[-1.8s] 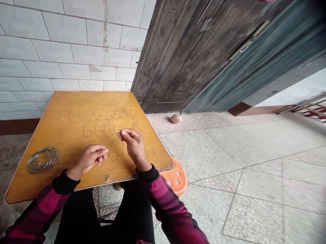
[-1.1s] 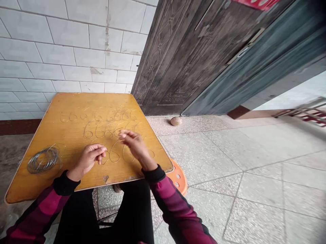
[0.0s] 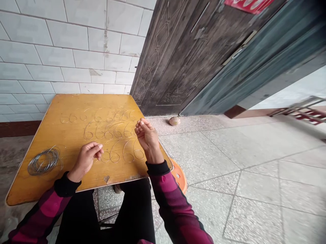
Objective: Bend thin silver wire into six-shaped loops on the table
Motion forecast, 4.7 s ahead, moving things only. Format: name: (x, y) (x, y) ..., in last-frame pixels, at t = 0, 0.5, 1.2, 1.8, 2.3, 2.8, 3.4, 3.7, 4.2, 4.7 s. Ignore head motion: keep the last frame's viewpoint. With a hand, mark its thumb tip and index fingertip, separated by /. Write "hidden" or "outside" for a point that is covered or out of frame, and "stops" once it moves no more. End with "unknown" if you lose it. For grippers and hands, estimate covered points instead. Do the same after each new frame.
thin silver wire piece: (108, 131) (102, 146) (102, 142) (102, 143) (103, 143) (101, 141) (100, 141) (99, 140) (85, 137) (74, 133)
left hand: (103, 146)/(101, 150) (101, 144)/(100, 147) (98, 142)/(100, 145) (99, 143)/(100, 148) (99, 143)/(101, 148) (97, 142)/(98, 140) (97, 142)/(97, 140) (97, 141)/(97, 143) (84, 140)/(83, 142) (73, 133)/(70, 132)
right hand: (137, 124)/(139, 122) (106, 154)/(104, 154) (108, 146)/(104, 139) (108, 146)/(102, 141) (108, 143)/(103, 142) (106, 143)/(104, 141) (104, 140)/(101, 141) (103, 140)/(101, 140) (113, 147)/(111, 146) (123, 158)/(119, 158)

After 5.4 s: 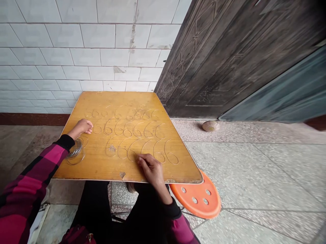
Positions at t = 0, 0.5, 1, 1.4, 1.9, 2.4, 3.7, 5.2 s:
thin silver wire piece: hidden hidden hidden (76, 148) (98, 147) (128, 149) (130, 147) (128, 149)
left hand: (94, 128)/(93, 127) (80, 138)/(80, 137) (68, 151)/(69, 154) (71, 146)/(72, 148) (95, 149)/(94, 151) (123, 148)/(124, 148) (125, 149)/(124, 152) (127, 154)/(126, 156)
right hand: (140, 158)/(137, 157) (140, 158)/(137, 157) (139, 158)/(137, 157) (131, 160)/(128, 159) (106, 154)/(105, 146) (137, 150)/(133, 148) (135, 146)/(136, 139) (130, 144)/(129, 144)

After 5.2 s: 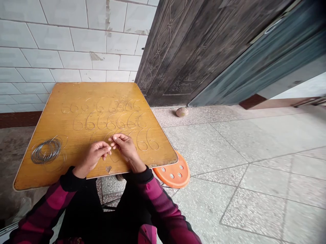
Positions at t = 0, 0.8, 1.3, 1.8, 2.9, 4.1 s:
thin silver wire piece: (112, 143) (110, 137) (103, 139) (105, 138) stops
left hand: (111, 148)/(110, 150) (107, 144)/(106, 147) (104, 141)/(103, 144) (101, 138)/(102, 136) (104, 140)/(105, 144) (102, 140)/(104, 138)
right hand: (113, 138)/(112, 138) (119, 135)/(118, 132) (109, 152)/(106, 152) (110, 143)/(107, 137) (111, 140)/(105, 137) (110, 140)/(106, 138)

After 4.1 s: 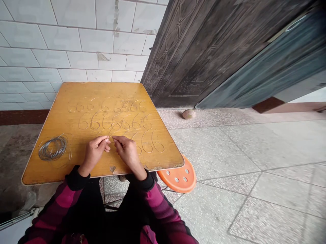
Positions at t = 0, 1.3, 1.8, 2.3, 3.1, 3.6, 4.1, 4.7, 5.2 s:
thin silver wire piece: (111, 138) (107, 147) (107, 147) (107, 147) (69, 119) (70, 123) stops
left hand: (107, 140)/(109, 137) (104, 148)/(103, 153) (106, 147)/(104, 152) (107, 146)/(105, 151) (68, 120)/(66, 121) (68, 121)/(64, 121) (63, 147)/(62, 148) (63, 167)/(65, 167) (67, 171)/(71, 168)
right hand: (115, 140)/(111, 138) (109, 163)/(108, 144) (111, 159)/(108, 145) (112, 155)/(107, 143) (124, 155)/(123, 152) (125, 155)/(123, 152) (124, 156)/(123, 153) (94, 165)/(90, 162) (66, 162)/(68, 157)

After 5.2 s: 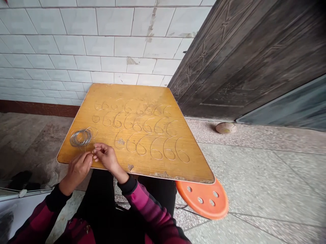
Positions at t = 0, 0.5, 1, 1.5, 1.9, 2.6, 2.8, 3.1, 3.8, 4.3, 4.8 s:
thin silver wire piece: (92, 150) (102, 144) (124, 138) (130, 140) (141, 140) (140, 134) (138, 135) (135, 137) (134, 141) stops
left hand: (90, 159)/(94, 157) (91, 156)/(96, 152) (102, 154)/(105, 150) (129, 142)/(128, 143) (131, 129)/(129, 130) (133, 130)/(133, 132) (133, 132)/(133, 132) (134, 133)/(134, 134) (133, 133)/(133, 138) (134, 136)/(133, 138) (134, 137)/(134, 139)
right hand: (92, 150)/(93, 147) (108, 146)/(107, 146) (131, 146)/(130, 145) (139, 153)/(139, 152) (157, 154)/(157, 152) (149, 141)/(147, 139) (145, 139)/(143, 138) (141, 137)/(139, 138) (136, 139)/(137, 142) (139, 135)/(138, 139) (137, 136)/(135, 139)

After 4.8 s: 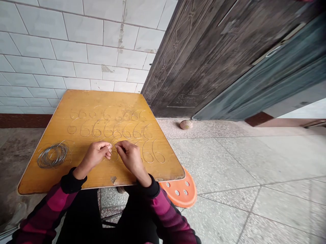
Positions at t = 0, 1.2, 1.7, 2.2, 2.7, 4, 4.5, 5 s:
thin silver wire piece: (114, 149) (118, 157) (118, 156) (119, 155) (119, 152) (113, 145) (115, 144) (111, 146)
left hand: (113, 147)/(113, 149) (116, 156)/(113, 161) (115, 154)/(112, 159) (116, 156)/(113, 161) (115, 156)/(112, 161) (111, 146)/(110, 151) (112, 147)/(112, 145) (109, 144)/(109, 147)
right hand: (116, 146)/(115, 150) (120, 139)/(120, 139) (113, 149)/(113, 147) (122, 139)/(122, 138) (126, 132)/(127, 132) (117, 146)/(116, 145) (120, 145)/(120, 143) (120, 146)/(116, 146)

